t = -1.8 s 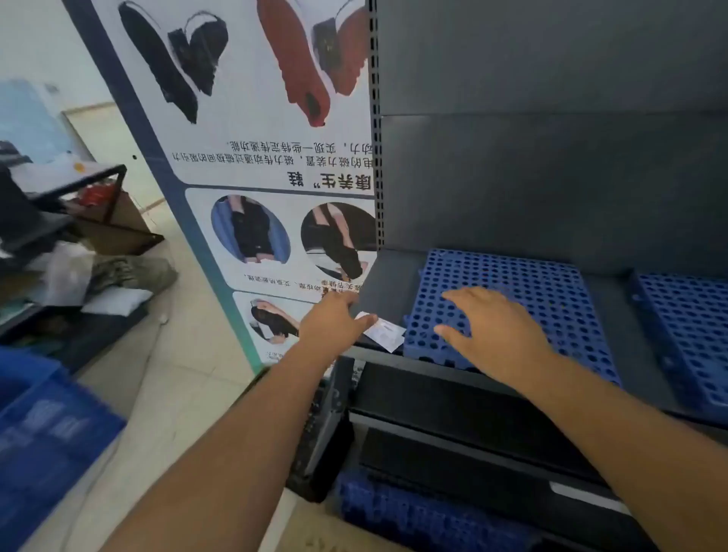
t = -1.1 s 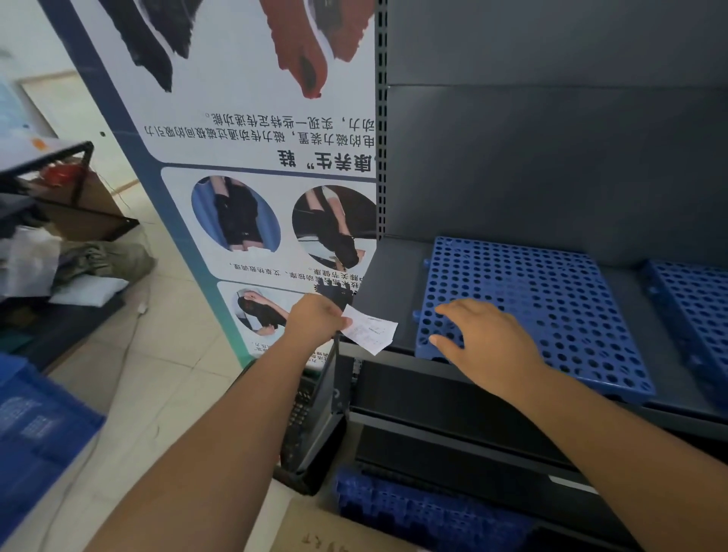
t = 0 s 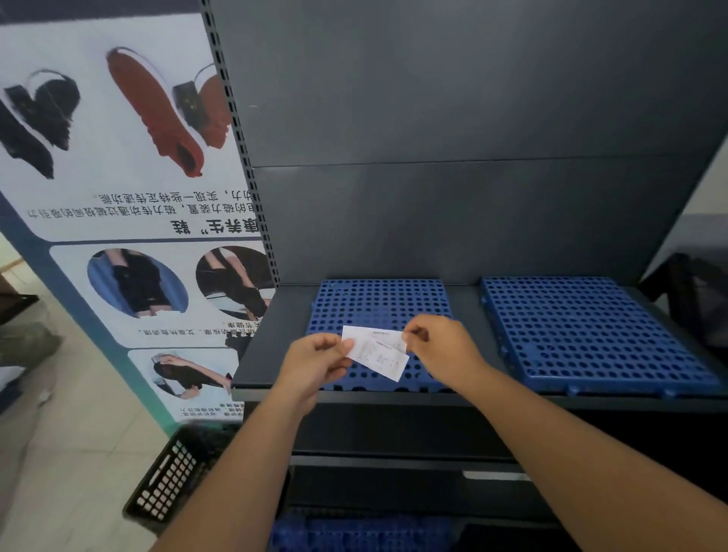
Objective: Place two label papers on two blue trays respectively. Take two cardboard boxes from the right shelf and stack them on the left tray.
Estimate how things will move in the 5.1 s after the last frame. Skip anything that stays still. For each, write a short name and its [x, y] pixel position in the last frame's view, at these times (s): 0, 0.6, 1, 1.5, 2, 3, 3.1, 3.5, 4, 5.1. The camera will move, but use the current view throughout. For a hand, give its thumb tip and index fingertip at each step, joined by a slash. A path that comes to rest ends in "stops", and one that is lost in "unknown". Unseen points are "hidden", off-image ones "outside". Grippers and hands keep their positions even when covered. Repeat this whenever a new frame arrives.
white label paper: [384, 338] [384, 369] [382, 366] stops
white label paper: [377, 356] [342, 368] [341, 374] [341, 374] [409, 343] [646, 358] [644, 360] [611, 364] [620, 364] [620, 364]
left hand: [351, 342]/[349, 347] [317, 356]/[316, 361] [315, 363]/[315, 368] [315, 362]/[316, 366] [380, 332]/[379, 338] [583, 351]/[575, 353] [587, 352]/[580, 352] [576, 353]/[569, 353] [649, 332]/[637, 326] outside
right hand: [407, 332]/[403, 341] [408, 356]/[402, 367] [414, 351]/[407, 359] [409, 347]/[410, 349] [436, 329]/[434, 352] [679, 353]/[684, 362] [674, 354]/[681, 363] [640, 353]/[638, 352] [720, 341]/[716, 333] outside

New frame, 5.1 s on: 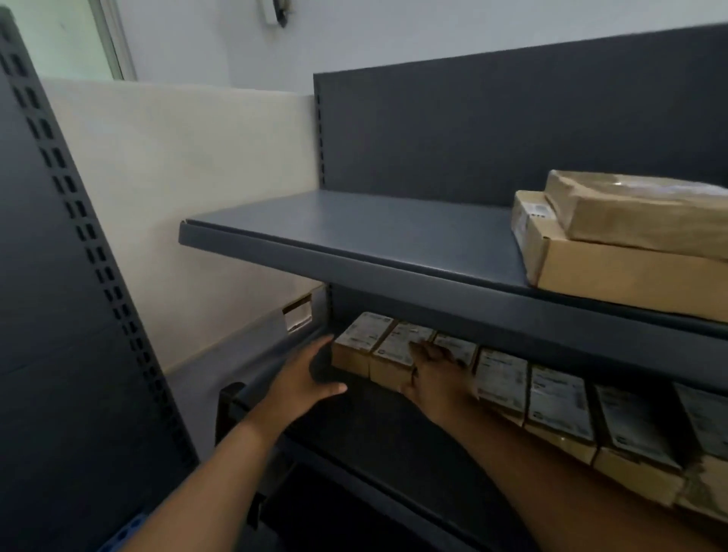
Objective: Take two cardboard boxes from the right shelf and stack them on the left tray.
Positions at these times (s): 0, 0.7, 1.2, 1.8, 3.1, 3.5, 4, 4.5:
small labeled cardboard box: [362, 341] [361, 339] [339, 342] [231, 404] hidden hidden hidden hidden
small labeled cardboard box: [400, 353] [398, 349] [392, 349] [327, 388] hidden hidden hidden hidden
left hand: [347, 389]/[332, 338] [354, 370]/[357, 326] [334, 376]/[334, 330] [240, 464]/[220, 402] unknown
right hand: [401, 381]/[412, 337] [385, 381]/[397, 334] [382, 385]/[386, 336] [326, 439]/[323, 374] unknown

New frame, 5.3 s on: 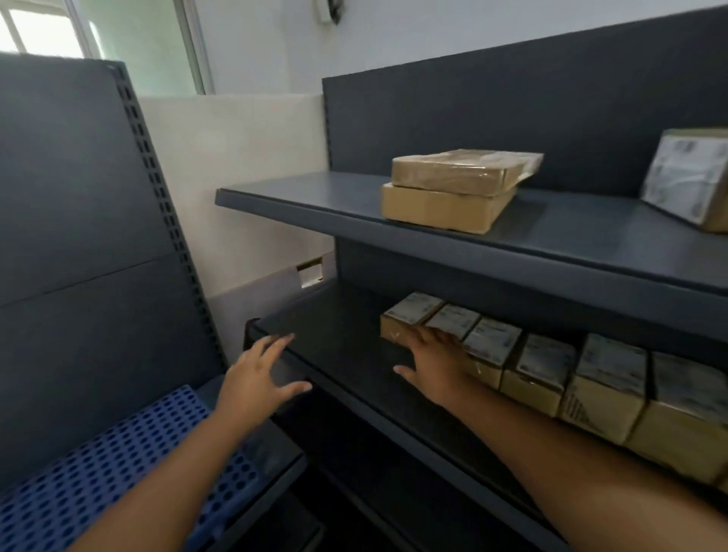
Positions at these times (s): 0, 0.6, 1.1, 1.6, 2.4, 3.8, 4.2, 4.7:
small labeled cardboard box: [409, 316] [409, 316] [405, 313] [365, 320] outside outside outside outside
small labeled cardboard box: [450, 326] [450, 326] [443, 330] [422, 330] [111, 445] outside outside outside
left hand: [309, 382]/[291, 334] [397, 350]/[397, 303] [397, 339]/[404, 306] [364, 349]/[364, 311] outside outside outside outside
right hand: [394, 364]/[405, 325] [432, 359]/[446, 321] [439, 360]/[446, 321] [423, 364]/[424, 320] [122, 502]/[110, 436] outside outside [138, 469]/[129, 393]

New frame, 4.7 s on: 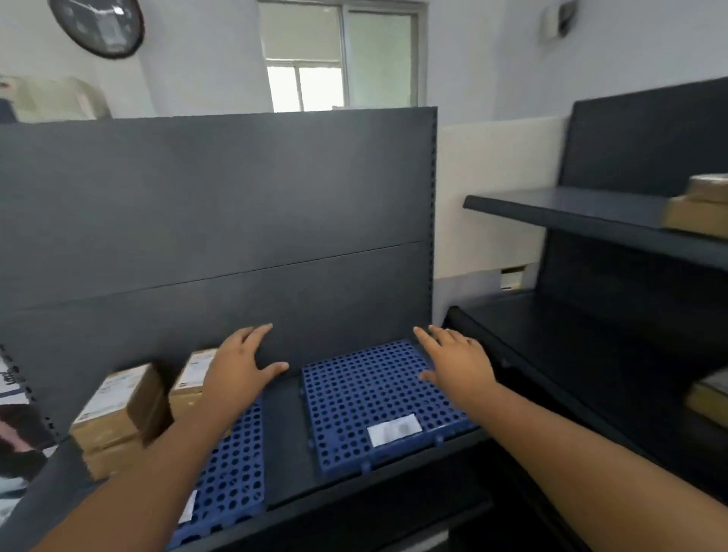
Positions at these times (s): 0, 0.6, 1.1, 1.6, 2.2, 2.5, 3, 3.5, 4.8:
small labeled cardboard box: outside outside outside outside [695, 357] [596, 339] [391, 327] [151, 335] [95, 375]
small labeled cardboard box: outside outside outside outside outside [694, 358] [472, 327] [269, 321] [188, 354]
left hand: [285, 363]/[267, 325] [547, 363]/[532, 312] [667, 393]/[667, 341] [725, 417]/outside [673, 384]/[689, 347] [581, 371]/[588, 334] [383, 362]/[380, 326] [155, 373]/[147, 337] [100, 411]/[85, 373]
right hand: [417, 368]/[418, 320] [714, 414]/[726, 356] outside outside outside [698, 393]/[700, 345] [477, 359]/[474, 319] [275, 348]/[275, 311] [193, 376]/[194, 334]

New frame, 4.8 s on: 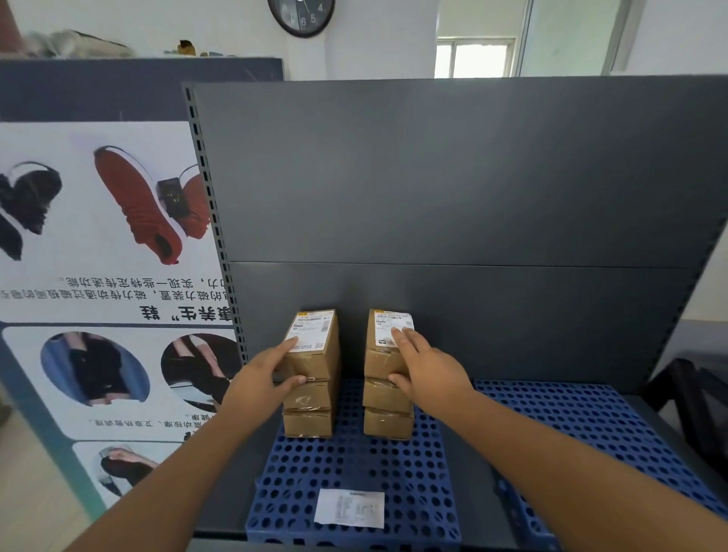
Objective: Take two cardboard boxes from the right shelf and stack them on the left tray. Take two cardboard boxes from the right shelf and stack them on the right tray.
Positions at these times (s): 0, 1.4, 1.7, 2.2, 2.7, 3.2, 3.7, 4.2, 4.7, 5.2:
tall labeled cardboard box: hidden hidden hidden hidden hidden hidden outside [570, 380] [532, 385] [532, 387]
tall labeled cardboard box: hidden hidden hidden hidden hidden hidden outside [685, 397] [619, 390] [637, 389]
left hand: [303, 376]/[294, 335] outside outside unknown
right hand: [390, 369]/[395, 323] outside unknown

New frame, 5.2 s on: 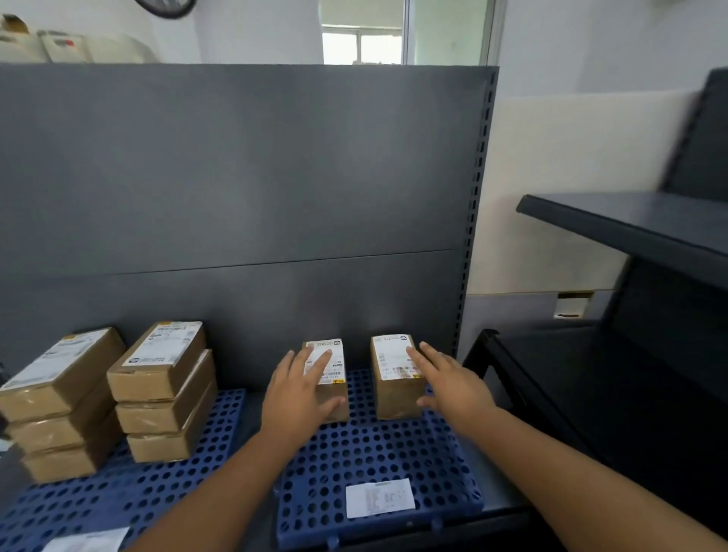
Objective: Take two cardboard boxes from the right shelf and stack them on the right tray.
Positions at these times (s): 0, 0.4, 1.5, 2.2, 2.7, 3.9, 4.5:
tall labeled cardboard box: hidden hidden hidden hidden hidden [538, 453] [337, 432]
tall labeled cardboard box: hidden hidden hidden hidden hidden [727, 530] [436, 435]
left hand: [342, 397]/[325, 350] [469, 415]/[455, 355] unknown
right hand: [419, 395]/[410, 342] [539, 435]/[535, 370] unknown

